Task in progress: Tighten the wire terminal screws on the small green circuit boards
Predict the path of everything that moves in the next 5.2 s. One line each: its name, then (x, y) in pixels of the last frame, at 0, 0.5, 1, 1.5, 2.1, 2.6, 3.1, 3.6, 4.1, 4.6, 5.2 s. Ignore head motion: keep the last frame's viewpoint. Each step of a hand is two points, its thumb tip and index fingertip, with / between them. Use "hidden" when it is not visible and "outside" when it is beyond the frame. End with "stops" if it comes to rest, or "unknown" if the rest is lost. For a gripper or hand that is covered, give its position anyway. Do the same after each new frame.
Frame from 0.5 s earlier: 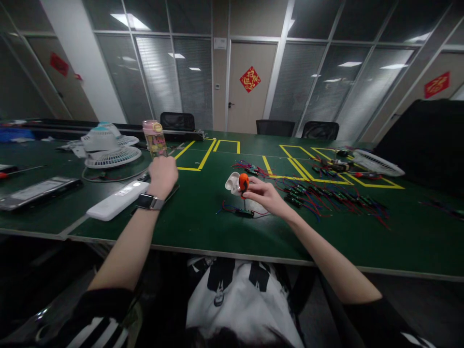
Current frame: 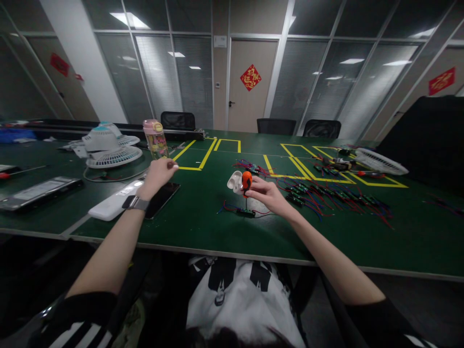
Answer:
white earbud case: (235, 182) (237, 180) (238, 179) (239, 179) (236, 180) (182, 160) (173, 166) (162, 173) stops
left hand: (184, 168)/(181, 170) (235, 189)/(233, 186) (238, 187)/(241, 183) (238, 185)/(239, 186) (239, 183)/(237, 175) (186, 163)/(183, 162) unknown
right hand: (246, 193)/(238, 190) (245, 193)/(238, 189) (247, 193)/(238, 188) (247, 192)/(240, 188) (245, 192)/(237, 189) (249, 193)/(240, 188) (246, 195)/(239, 190) (247, 191)/(239, 190) (246, 213)/(244, 211) stops

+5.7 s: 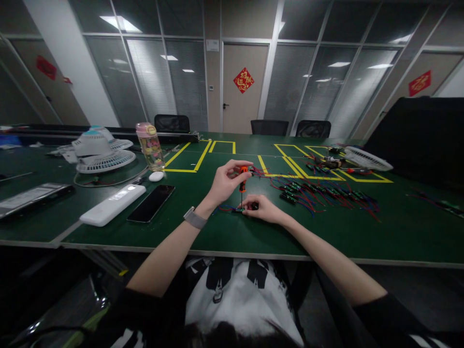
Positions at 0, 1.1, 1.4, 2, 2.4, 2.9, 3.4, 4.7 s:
left hand: (251, 174)/(252, 165) (243, 167)/(249, 161) (245, 169)/(250, 162) (248, 172)/(252, 163) (246, 169)/(249, 164) (248, 171)/(251, 163) (243, 166)/(250, 161) (247, 171)/(251, 162)

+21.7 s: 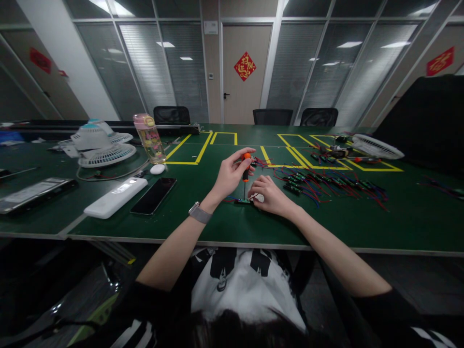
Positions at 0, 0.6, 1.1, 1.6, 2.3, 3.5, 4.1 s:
right hand: (255, 200)/(250, 201) (252, 197)/(249, 201) (254, 198)/(248, 202) (247, 204)/(246, 202) stops

